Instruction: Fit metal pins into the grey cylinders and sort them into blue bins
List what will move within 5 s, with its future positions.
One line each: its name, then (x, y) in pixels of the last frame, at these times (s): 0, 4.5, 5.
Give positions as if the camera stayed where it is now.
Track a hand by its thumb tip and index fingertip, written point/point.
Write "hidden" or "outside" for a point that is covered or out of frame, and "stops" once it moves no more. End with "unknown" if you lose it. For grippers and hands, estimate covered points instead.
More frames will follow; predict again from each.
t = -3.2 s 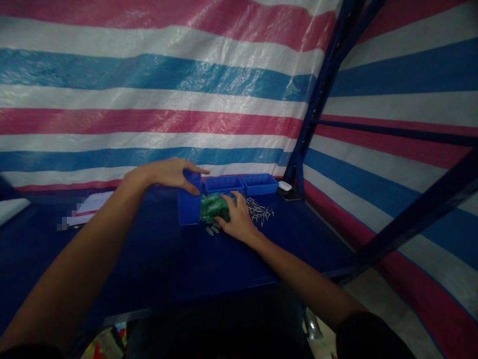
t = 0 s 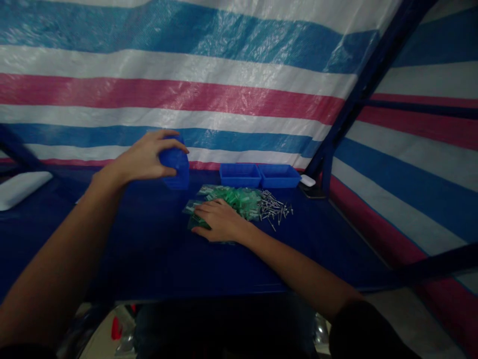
blue plastic bin: (175, 168) (187, 172) (187, 172)
right hand: (193, 230)/(195, 217) (204, 215)/(209, 208) (205, 214)/(209, 209)

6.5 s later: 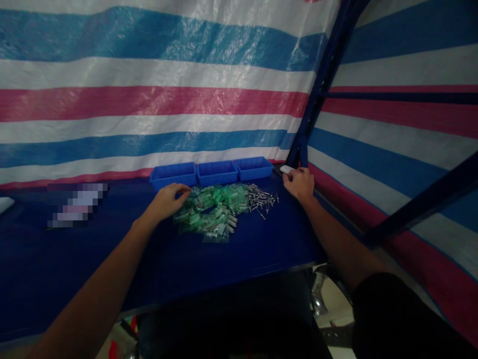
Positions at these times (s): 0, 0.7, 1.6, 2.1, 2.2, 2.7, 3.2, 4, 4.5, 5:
small green plastic bag: hidden hidden (186, 187) (219, 187) (216, 192) (199, 189) (176, 181) (229, 180) (231, 178) (219, 184)
left hand: (189, 191)/(190, 190) (184, 198)/(183, 195) (190, 190)/(188, 185) (210, 184)/(209, 174) (210, 179)/(210, 179) (197, 187)/(191, 180) (173, 181)/(170, 183) unknown
right hand: (284, 175)/(286, 179) (296, 161)/(292, 165) (264, 167)/(262, 170) (225, 182)/(225, 174) (224, 186)/(223, 183) (273, 177)/(282, 165) (286, 179)/(293, 173) (226, 178)/(232, 173) (230, 177)/(237, 171) (229, 190)/(227, 187)

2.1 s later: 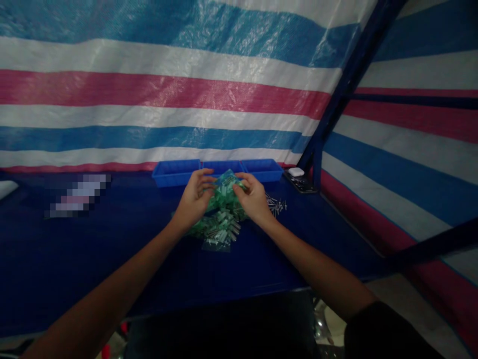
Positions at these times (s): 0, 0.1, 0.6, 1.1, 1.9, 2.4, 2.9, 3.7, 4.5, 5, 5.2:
small green plastic bag: (225, 189) (221, 195) (203, 190) (179, 179) (236, 183) (239, 181) (224, 187) (214, 191) (214, 195) (227, 184) (256, 153)
left hand: (215, 186)/(215, 175) (216, 181)/(215, 180) (200, 188)/(195, 179) (176, 179)/(173, 181) unknown
right hand: (232, 185)/(232, 176) (230, 189)/(229, 186) (284, 182)/(294, 171) (296, 186)/(304, 179) (233, 181)/(240, 175) (238, 181)/(245, 174) (235, 195)/(234, 192) (225, 201)/(214, 198) (224, 207)/(221, 194) (238, 179)/(237, 184) (264, 154)/(261, 155)

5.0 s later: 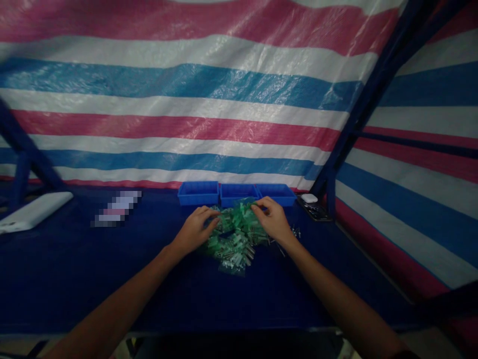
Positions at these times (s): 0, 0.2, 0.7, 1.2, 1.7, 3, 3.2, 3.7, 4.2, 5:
small green plastic bag: (245, 208) (272, 181) (245, 175) hidden hidden hidden hidden hidden hidden hidden
left hand: (219, 218)/(221, 215) (220, 213)/(218, 209) (222, 201)/(217, 192) (217, 195)/(214, 188) (228, 198)/(227, 193) (223, 200)/(226, 193) (221, 200)/(226, 194) (212, 219)/(213, 213) (234, 207)/(240, 202) (231, 213)/(240, 207)
right hand: (255, 205)/(253, 208) (279, 183)/(277, 183) (246, 176)/(242, 174) (251, 201)/(254, 188) (252, 201)/(254, 197) (253, 201)/(256, 198) (253, 201)/(256, 199) (256, 200)/(255, 203) (242, 201)/(239, 205) (247, 204)/(236, 213)

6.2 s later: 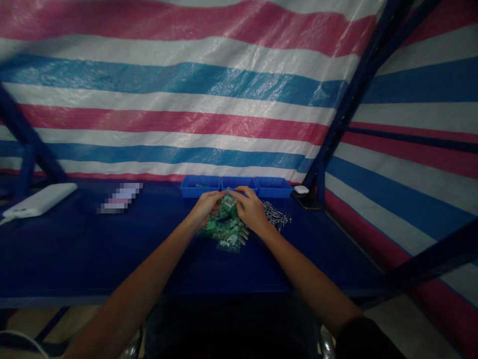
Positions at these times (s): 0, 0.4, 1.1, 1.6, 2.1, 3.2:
small green plastic bag: (227, 201) (203, 185) (205, 186) (205, 186) hidden hidden
left hand: (227, 189)/(223, 198) (211, 184)/(213, 190) (229, 192)/(232, 191) (226, 192)/(231, 201) (224, 194)/(226, 195) (231, 200)/(235, 197)
right hand: (239, 201)/(227, 191) (237, 197)/(233, 189) (240, 190)/(240, 205) (237, 199)/(231, 196) (233, 200)/(231, 199) (238, 191)/(235, 202)

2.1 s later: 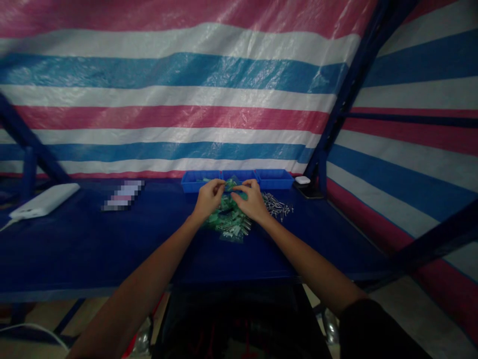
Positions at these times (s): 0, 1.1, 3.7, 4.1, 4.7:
small green plastic bag: hidden hidden hidden (212, 199) (228, 195)
left hand: (224, 186)/(226, 186) (231, 191)/(236, 187) (212, 190)/(212, 189) (217, 203)/(213, 198) (218, 197)/(222, 198)
right hand: (234, 191)/(231, 190) (238, 181)/(235, 193) unknown

